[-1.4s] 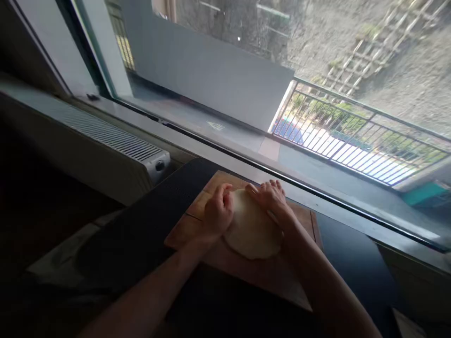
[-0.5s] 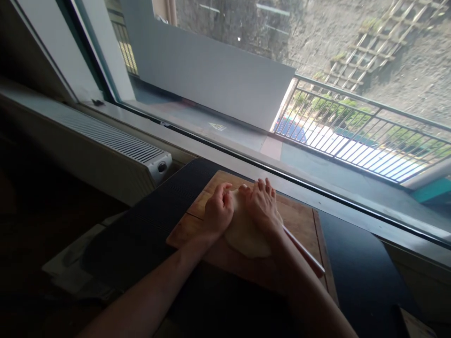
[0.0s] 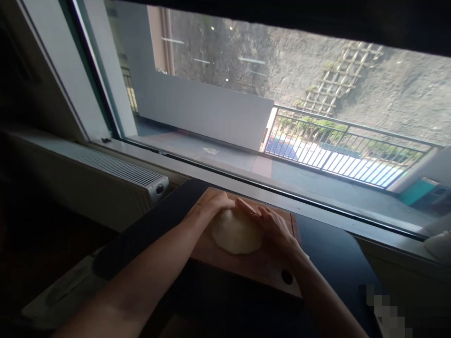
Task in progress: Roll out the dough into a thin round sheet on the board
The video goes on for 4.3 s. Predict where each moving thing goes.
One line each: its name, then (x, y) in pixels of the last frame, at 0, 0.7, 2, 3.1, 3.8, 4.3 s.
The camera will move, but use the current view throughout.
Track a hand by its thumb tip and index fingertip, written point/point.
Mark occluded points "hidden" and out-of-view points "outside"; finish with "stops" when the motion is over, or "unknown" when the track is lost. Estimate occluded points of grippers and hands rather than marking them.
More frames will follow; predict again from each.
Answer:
pale round dough sheet: (237, 231) (232, 239) (234, 235) stops
wooden rolling pin: (269, 223) (278, 247) (278, 227) (277, 226) (276, 230) (276, 226)
left hand: (238, 201)/(230, 201) (227, 207)/(221, 212) (222, 203)/(221, 208) stops
right hand: (257, 216)/(255, 212) (248, 210)/(248, 207) (253, 199)/(253, 202) (251, 198)/(252, 204) (251, 201)/(252, 203) (253, 196)/(254, 199)

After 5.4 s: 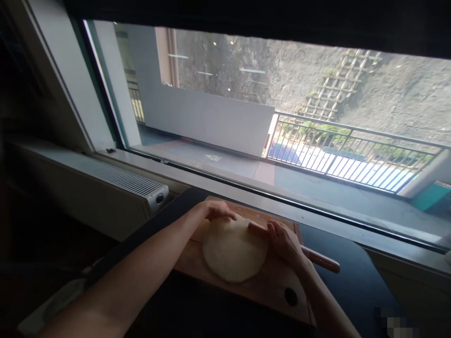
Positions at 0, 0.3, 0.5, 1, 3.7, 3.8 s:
pale round dough sheet: (235, 249) (243, 238) (249, 218) (229, 240) (228, 238) (224, 239)
wooden rolling pin: (293, 247) (317, 259) (315, 249) (273, 244) (270, 235) (268, 243)
left hand: (237, 217)/(231, 216) (253, 215)/(249, 212) (245, 209)/(244, 212) (224, 208)/(219, 215) (218, 209)/(218, 215) (218, 209)/(218, 214)
right hand: (270, 222)/(267, 222) (289, 238)/(285, 227) (294, 228)/(292, 218) (239, 219)/(243, 216) (241, 219)/(247, 213) (240, 227)/(245, 217)

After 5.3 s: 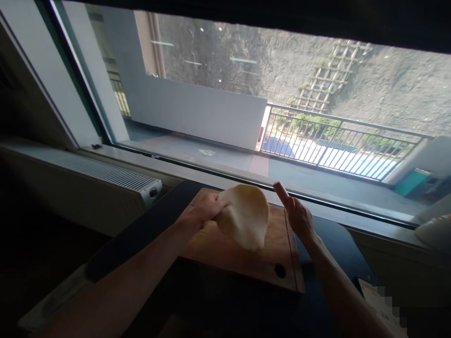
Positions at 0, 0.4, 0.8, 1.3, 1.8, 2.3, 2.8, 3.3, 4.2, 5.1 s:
pale round dough sheet: (244, 216) (229, 234) (231, 233) (231, 232) (231, 233) (230, 233) (230, 233) (225, 234) (226, 235) (251, 212)
wooden rolling pin: (300, 222) (263, 229) (266, 222) (264, 219) (264, 219) (262, 220) (262, 223) (258, 227) (257, 227) (289, 225)
left hand: (232, 201)/(231, 205) (217, 207)/(213, 213) (215, 207)/(213, 210) (215, 207)/(213, 210) (215, 207)/(213, 210) (215, 206)/(213, 209) (214, 206)/(214, 208) (210, 204)/(212, 200) (210, 204)/(211, 199) (259, 190)/(256, 193)
right hand: (290, 201)/(286, 208) (239, 209)/(240, 213) (241, 198)/(244, 196) (240, 194)/(242, 196) (238, 194)/(240, 196) (237, 199)/(239, 200) (238, 204)/(239, 203) (232, 211)/(232, 207) (231, 206)/(234, 203) (288, 207)/(285, 213)

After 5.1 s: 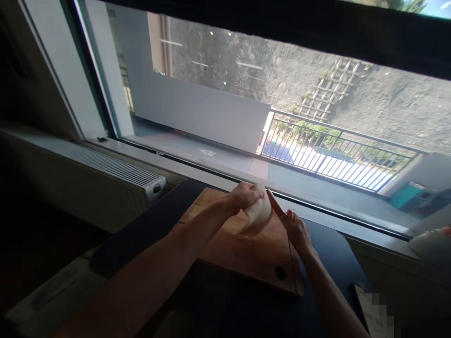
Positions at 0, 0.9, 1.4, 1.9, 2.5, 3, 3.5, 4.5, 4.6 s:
pale round dough sheet: (256, 213) (229, 233) (229, 231) (229, 232) (230, 231) (229, 232) (229, 231) stops
wooden rolling pin: (290, 228) (267, 226) (266, 224) (265, 220) (263, 220) (262, 220) (272, 226) (268, 235) (268, 232)
left hand: (265, 193)/(261, 195) (214, 207)/(212, 209) stops
right hand: (289, 211)/(286, 217) (244, 194)/(245, 196) (243, 196)/(245, 197) (245, 192)/(247, 194) (241, 195)/(244, 196) (242, 197)/(245, 198) (256, 214)/(255, 214) (233, 236)/(237, 219) (235, 233)/(239, 217)

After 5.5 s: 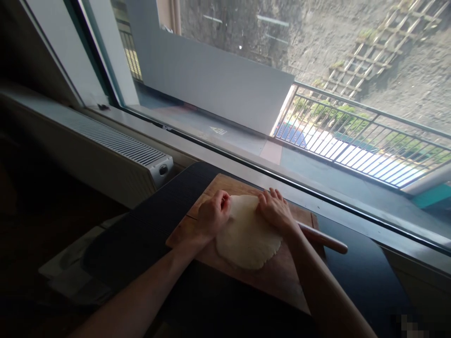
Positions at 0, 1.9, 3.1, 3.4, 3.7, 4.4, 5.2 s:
pale round dough sheet: (248, 233) (259, 236) (250, 238) (251, 238) (250, 238) (245, 234) (253, 237)
wooden rolling pin: (302, 228) (337, 233) (293, 235) (293, 233) (291, 231) (287, 247) (290, 225)
left hand: (230, 199)/(229, 201) (246, 215)/(241, 219) (233, 201)/(229, 202) stops
right hand: (260, 199)/(262, 193) (331, 207)/(321, 209) (258, 214)/(261, 204) (262, 210)/(264, 200) (258, 207)/(260, 199) (247, 240)/(251, 217) (262, 190)/(265, 187)

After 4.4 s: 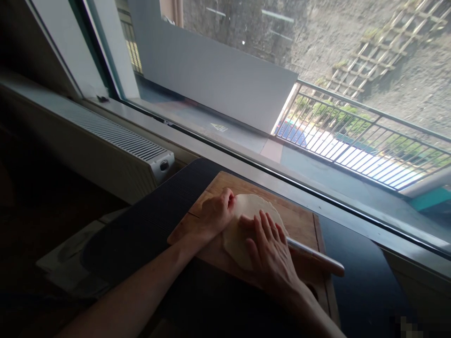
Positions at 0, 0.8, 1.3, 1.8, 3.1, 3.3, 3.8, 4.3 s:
pale round dough sheet: (248, 232) (256, 236) (256, 235) (298, 228) (252, 230) (258, 231) stops
wooden rolling pin: (291, 246) (292, 224) (292, 223) (330, 240) (304, 246) (303, 229) (304, 229) (302, 234)
left hand: (234, 198)/(232, 199) (236, 198)/(232, 199) (235, 195)/(232, 197) (319, 205)/(310, 203) (242, 198)/(237, 200) stops
right hand: (250, 239)/(254, 216) (265, 188)/(268, 185) (265, 185)/(267, 183) (315, 221)/(313, 216) (266, 214)/(266, 204) (277, 188)/(277, 185) (278, 187)/(277, 182) (267, 198)/(269, 191)

